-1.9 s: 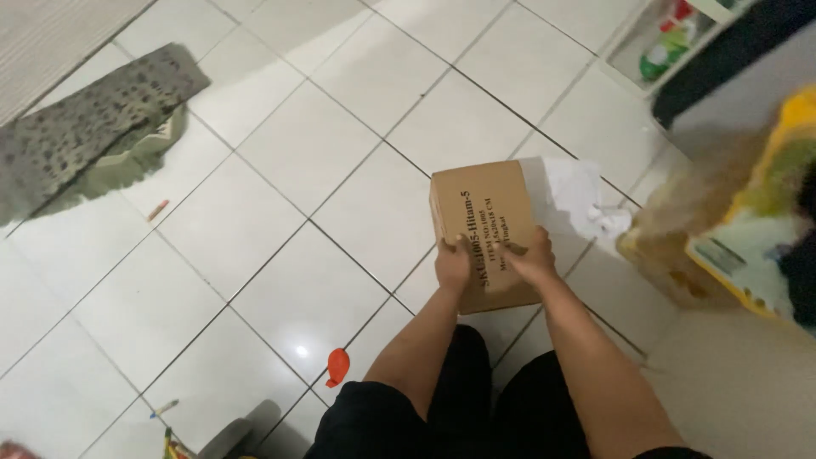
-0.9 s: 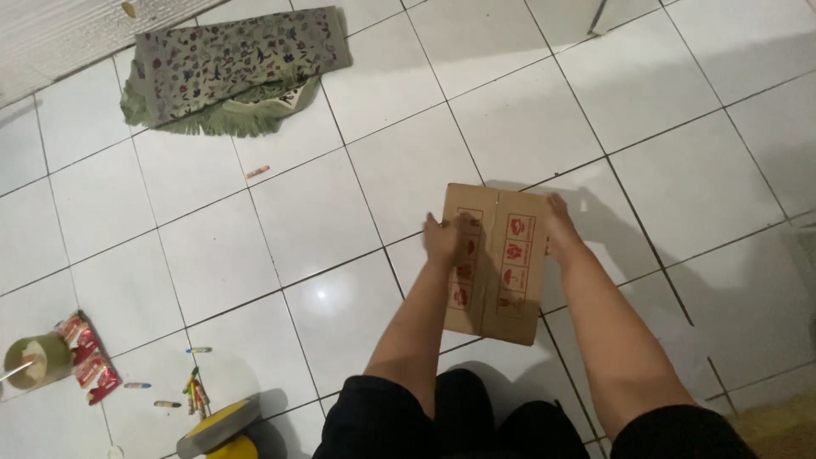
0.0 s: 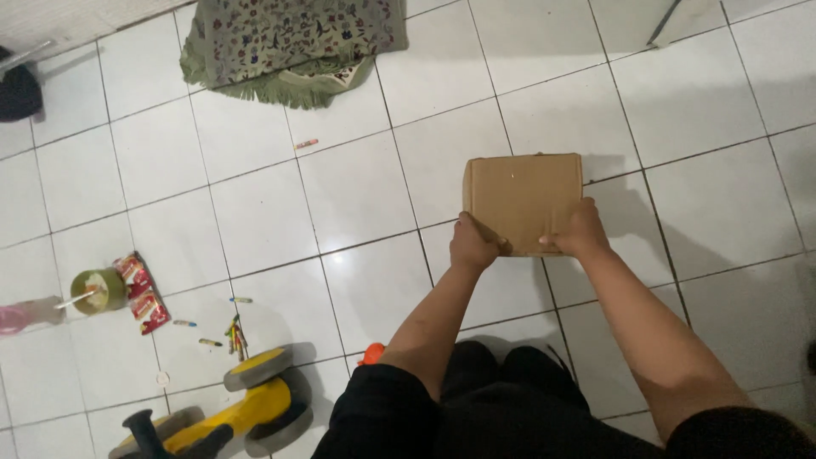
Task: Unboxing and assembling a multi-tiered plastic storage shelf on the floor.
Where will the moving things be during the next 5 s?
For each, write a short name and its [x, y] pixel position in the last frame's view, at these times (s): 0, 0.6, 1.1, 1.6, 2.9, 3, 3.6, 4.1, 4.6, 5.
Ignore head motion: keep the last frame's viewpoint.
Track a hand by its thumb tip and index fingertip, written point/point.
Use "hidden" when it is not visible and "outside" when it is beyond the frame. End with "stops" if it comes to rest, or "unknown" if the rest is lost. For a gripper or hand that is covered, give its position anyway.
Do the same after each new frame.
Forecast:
brown cardboard box: [524, 204] [535, 187] [529, 184] [531, 184] [539, 183] [540, 183] [532, 178] [534, 188] [543, 233] [538, 278]
strip of brown packing tape: hidden hidden hidden hidden hidden hidden hidden hidden [529, 254] [503, 285]
left hand: [505, 240]/[471, 218] [505, 216]/[468, 192] [501, 210]/[465, 193] [501, 210]/[467, 193] [502, 207]/[467, 180] [503, 208]/[467, 180] [495, 205]/[462, 176] [497, 207]/[466, 184] [505, 207]/[476, 195] [488, 227]/[473, 221]
right hand: [541, 241]/[565, 201] [550, 236]/[512, 228] [542, 231]/[525, 233] [537, 229]/[525, 225] [549, 215]/[534, 214] [551, 213]/[532, 214] [535, 215]/[524, 213] [530, 240]/[542, 225] [533, 201]/[542, 201] [510, 249]/[510, 249]

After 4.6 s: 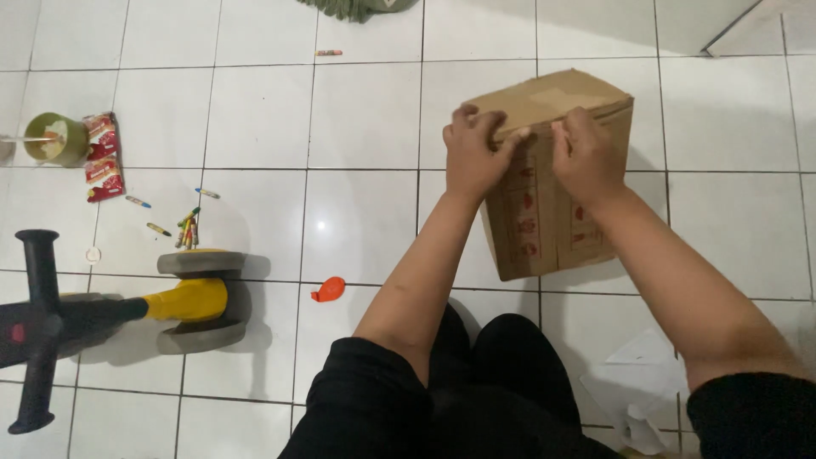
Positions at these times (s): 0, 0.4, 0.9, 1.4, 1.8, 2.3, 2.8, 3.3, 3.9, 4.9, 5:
brown cardboard box: [551, 172] [528, 239] [530, 230] [505, 138] [494, 158] [492, 166] [483, 166] [484, 168] [498, 175] [485, 170] [483, 172]
strip of brown packing tape: [542, 140] [503, 174] [516, 174] [509, 143] [567, 160] [579, 231] [529, 203] stops
left hand: [522, 134]/[496, 118] [494, 178]/[480, 171] [513, 196]/[462, 156] [487, 160]/[484, 144] [504, 192]/[471, 144] [499, 207]/[477, 146] [503, 215]/[480, 146] [484, 192]/[439, 153] [418, 173]/[386, 160] [419, 178]/[404, 135] [380, 176]/[367, 132]
right hand: [552, 133]/[561, 136] [510, 197]/[509, 198] [510, 201]/[521, 209] [508, 159]/[511, 154] [502, 296]/[504, 297] [523, 372]/[518, 361] [597, 304]/[602, 299] [488, 186]/[515, 155] [579, 196]/[574, 206] [563, 153]/[568, 153] [602, 146]/[617, 147]

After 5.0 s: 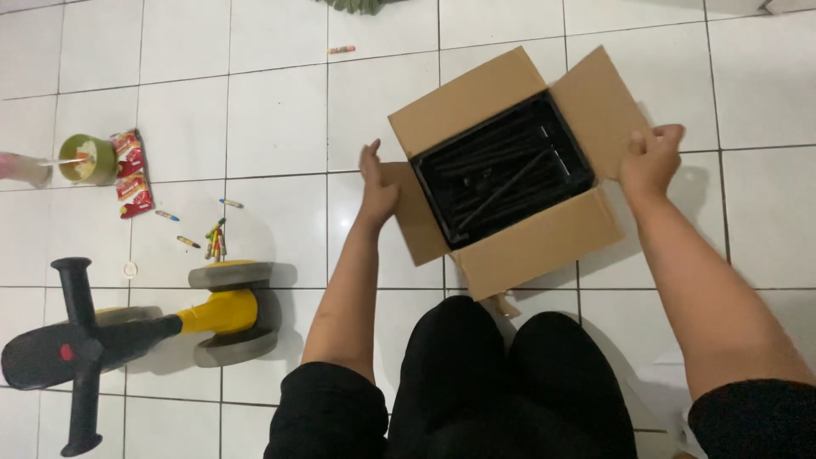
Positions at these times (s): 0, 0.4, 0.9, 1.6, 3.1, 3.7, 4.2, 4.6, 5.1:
brown cardboard box: [502, 172] [502, 178] [503, 178] [503, 178] [552, 201] [577, 212] [566, 195] [553, 188] [613, 176]
black plastic tray of rods: [502, 170] [501, 178] [501, 177] [722, 172] [381, 181] [377, 193] stops
left hand: [394, 185]/[377, 141] [444, 191]/[411, 179] [436, 197]/[425, 185] [596, 158]/[594, 125] [414, 169]/[413, 168] [522, 172]/[515, 170] [487, 154]/[475, 155] [471, 164]/[482, 164] [521, 148]/[516, 132]
right hand: [636, 134]/[654, 132] [575, 168]/[595, 165] [584, 170]/[595, 153] outside [614, 132]/[608, 117] [644, 164]/[612, 162] [676, 185]/[631, 169] [641, 183]/[605, 172] [550, 197]/[558, 183]

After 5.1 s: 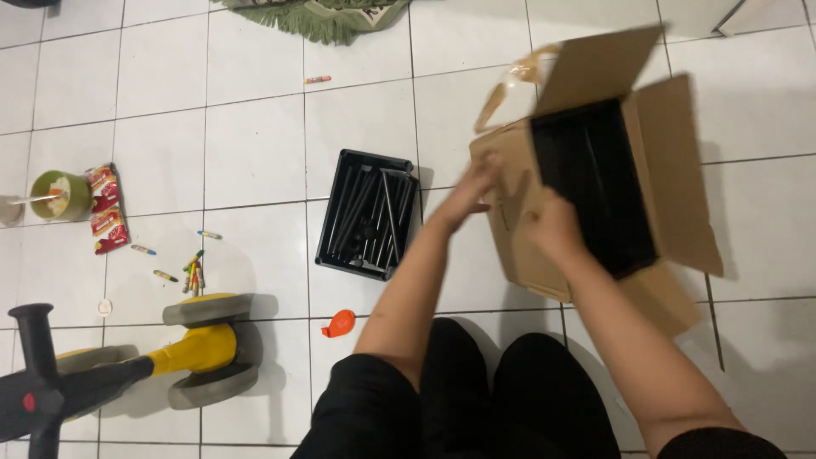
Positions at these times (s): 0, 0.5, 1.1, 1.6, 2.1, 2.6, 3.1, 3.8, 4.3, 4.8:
brown cardboard box: [584, 191] [530, 262] [518, 268] [537, 272] [467, 249] [465, 251] [470, 258] [501, 273] [498, 257] [536, 292]
black plastic shelf tray: [593, 189] [593, 189] [513, 268] [631, 144] [610, 187] [588, 204] stops
black plastic shelf tray: hidden hidden hidden [459, 251] [459, 251] [459, 251] [470, 254] [640, 217] [670, 181] [656, 176]
black plastic shelf tray: hidden hidden hidden hidden hidden hidden hidden [638, 239] [667, 193] hidden
black plastic shelf tray: hidden hidden hidden hidden hidden hidden hidden [619, 255] [661, 200] hidden
small round black cap: hidden hidden hidden hidden hidden hidden hidden [483, 220] [483, 220] [515, 223]
left hand: [496, 166]/[491, 153] [464, 230]/[470, 183] [451, 238]/[464, 196] [458, 238]/[457, 196] [392, 211]/[406, 167] [405, 206]/[413, 164] [411, 214]/[421, 173] [446, 241]/[446, 202] [428, 242]/[421, 205] [440, 240]/[451, 209]
right hand: [527, 212]/[533, 199] [567, 218]/[580, 196] [553, 231]/[568, 210] [682, 134]/[687, 114] [618, 232]/[602, 229] [564, 181]/[570, 179] [512, 235]/[525, 223] [671, 229]/[653, 201] [672, 222]/[657, 224] [520, 256]/[520, 214]

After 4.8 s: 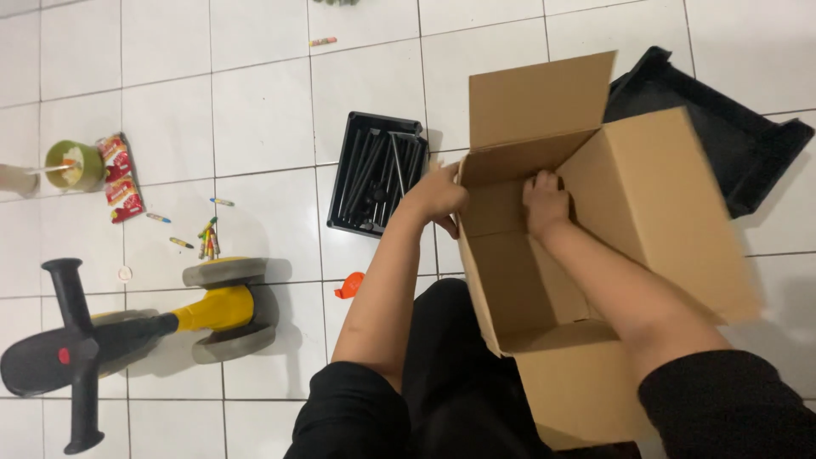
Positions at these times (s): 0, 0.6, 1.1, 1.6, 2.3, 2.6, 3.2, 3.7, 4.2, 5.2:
brown cardboard box: [561, 249] outside [687, 303] stops
black plastic shelf tray: [708, 128] [708, 128] [708, 128] [708, 128] [693, 119] [655, 27] [632, 114] stops
black plastic shelf tray: hidden hidden hidden hidden [654, 135] [577, 77] [489, 90] [461, 82] [488, 103] [507, 172]
black plastic shelf tray: hidden hidden hidden hidden [639, 124] [562, 83] [500, 169] [565, 99] [565, 99] [597, 67]
left hand: [457, 204]/[468, 173] [703, 277]/[692, 237] [558, 300]/[577, 288] [436, 239]/[439, 238] [606, 127]/[579, 120] [555, 91]/[521, 77] [502, 188]/[475, 181] [557, 208]/[557, 198] [474, 192]/[475, 189] [506, 211]/[514, 223]
right hand: [537, 223]/[537, 179] [743, 279]/[749, 262] [572, 226]/[568, 228] [441, 151]/[453, 133] [634, 106]/[651, 114] [693, 66]/[693, 74] [525, 136]/[529, 123] [483, 153]/[479, 142] [535, 166]/[529, 159] [516, 75]/[520, 68]

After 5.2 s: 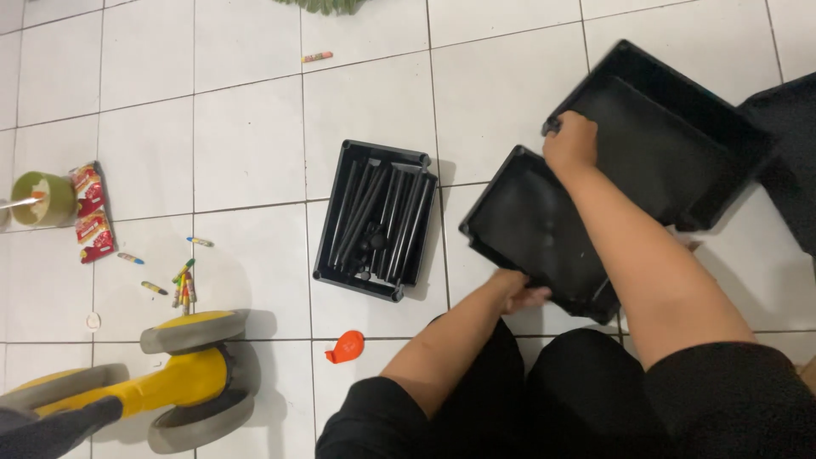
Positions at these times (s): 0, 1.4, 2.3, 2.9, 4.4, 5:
black plastic shelf tray: hidden [548, 133] [560, 147] stops
black plastic shelf tray: [538, 232] [582, 258] stops
black plastic shelf tray: [660, 138] hidden [571, 75] stops
black plastic rod: hidden hidden [423, 195] [448, 204] [550, 225] [553, 197]
left hand: [537, 276]/[545, 288] [471, 160]/[469, 125] [427, 213]/[418, 206] [435, 236]/[431, 223] [514, 260]/[512, 251] [519, 236]/[493, 207]

